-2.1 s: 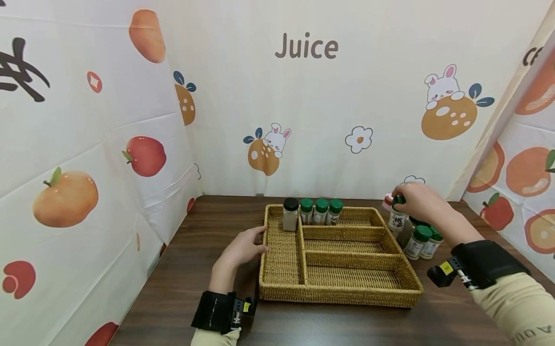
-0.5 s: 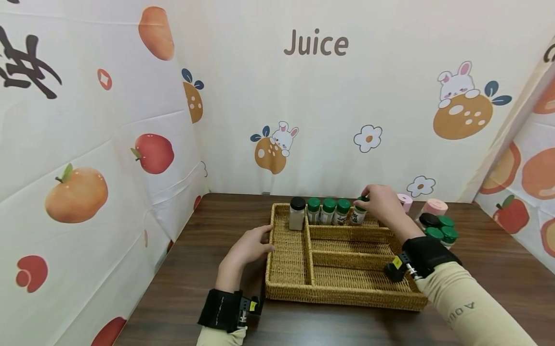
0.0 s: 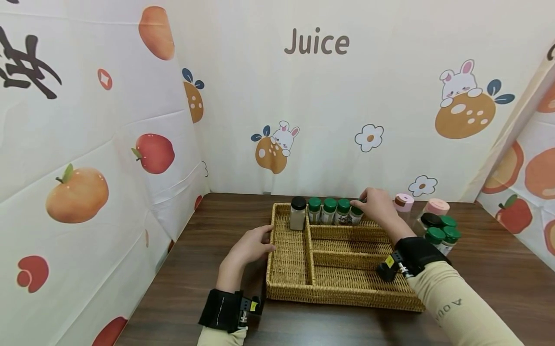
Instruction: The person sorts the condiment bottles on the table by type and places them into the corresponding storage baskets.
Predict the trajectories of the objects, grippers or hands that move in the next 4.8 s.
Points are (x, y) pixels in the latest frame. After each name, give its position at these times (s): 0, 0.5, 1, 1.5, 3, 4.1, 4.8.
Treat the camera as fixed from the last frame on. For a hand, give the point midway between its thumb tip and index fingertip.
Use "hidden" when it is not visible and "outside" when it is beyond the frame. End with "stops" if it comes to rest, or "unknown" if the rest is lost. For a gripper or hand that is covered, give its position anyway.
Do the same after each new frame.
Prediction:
green-capped spice bottle: (447, 222) (447, 222) (447, 222) (447, 222) (447, 222) (448, 222) (464, 215)
right hand: (358, 204) (366, 200) (378, 199) (397, 205) (462, 220) (451, 221) (471, 206)

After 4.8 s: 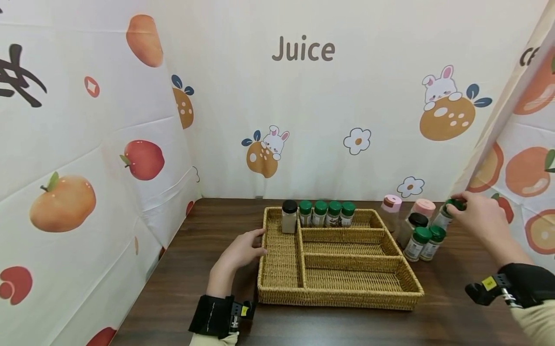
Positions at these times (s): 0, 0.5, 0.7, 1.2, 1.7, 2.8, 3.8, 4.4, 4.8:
green-capped spice bottle: (448, 213) (435, 195) (423, 193) (387, 202) (372, 207) (360, 215) stops
right hand: (455, 205) (445, 182) (431, 181) (391, 190) (375, 198) (361, 206) (384, 208) (409, 213) (430, 219)

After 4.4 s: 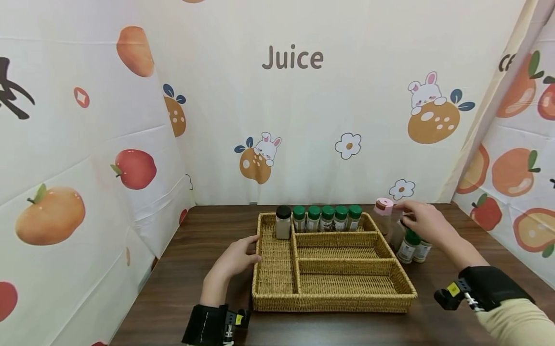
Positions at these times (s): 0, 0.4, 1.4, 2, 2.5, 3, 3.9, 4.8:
green-capped spice bottle: (422, 250) (422, 250) (422, 250) (428, 247) (429, 248) (432, 251) (430, 252) (439, 256)
right hand: (400, 214) (421, 220) (426, 232) (429, 233) (430, 234) (430, 235) (434, 237) (446, 240)

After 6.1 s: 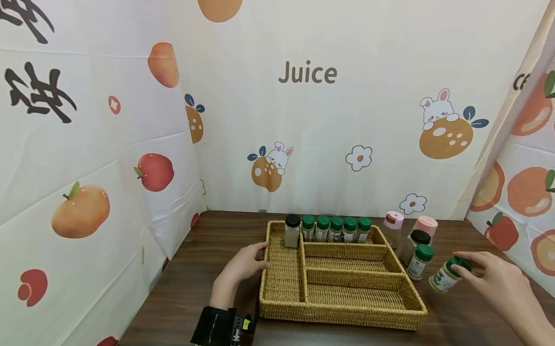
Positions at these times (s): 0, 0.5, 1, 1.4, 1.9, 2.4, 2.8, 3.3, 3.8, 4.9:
green-capped spice bottle: (449, 275) (446, 273) (440, 274) (434, 273) (431, 273) (430, 273) (427, 269) (423, 265) (418, 262) (403, 245)
right hand: (458, 265) (453, 261) (445, 262) (438, 262) (435, 264) (433, 263) (432, 260) (428, 258) (422, 254) (405, 238)

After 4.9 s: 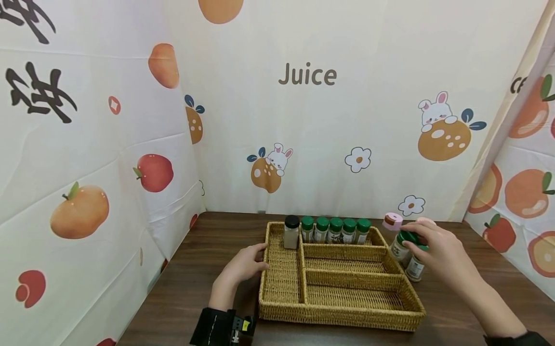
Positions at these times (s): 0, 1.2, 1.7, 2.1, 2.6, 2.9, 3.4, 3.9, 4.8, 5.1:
green-capped spice bottle: (402, 246) (382, 229) (378, 226) (375, 231) stops
right hand: (404, 239) (385, 221) (379, 219) (378, 222) (375, 228) (372, 226) stops

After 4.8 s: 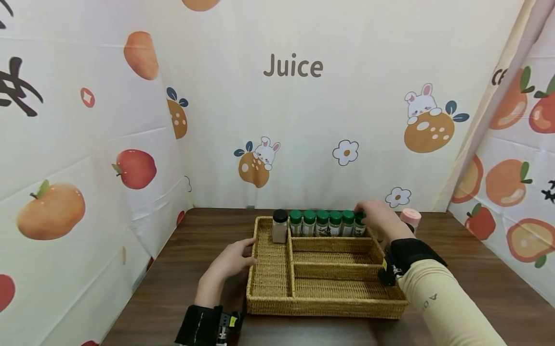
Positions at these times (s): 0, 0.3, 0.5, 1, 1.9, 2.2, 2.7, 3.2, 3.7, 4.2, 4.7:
green-capped spice bottle: (400, 257) (400, 257) (400, 257) (400, 257) (400, 257) (400, 257) (400, 257) (400, 257) (405, 257) (405, 255) (400, 244)
right hand: (360, 218) (357, 215) (357, 214) (364, 215) (388, 230) (395, 236) (400, 242) (407, 248) (410, 250) (406, 247) (402, 235)

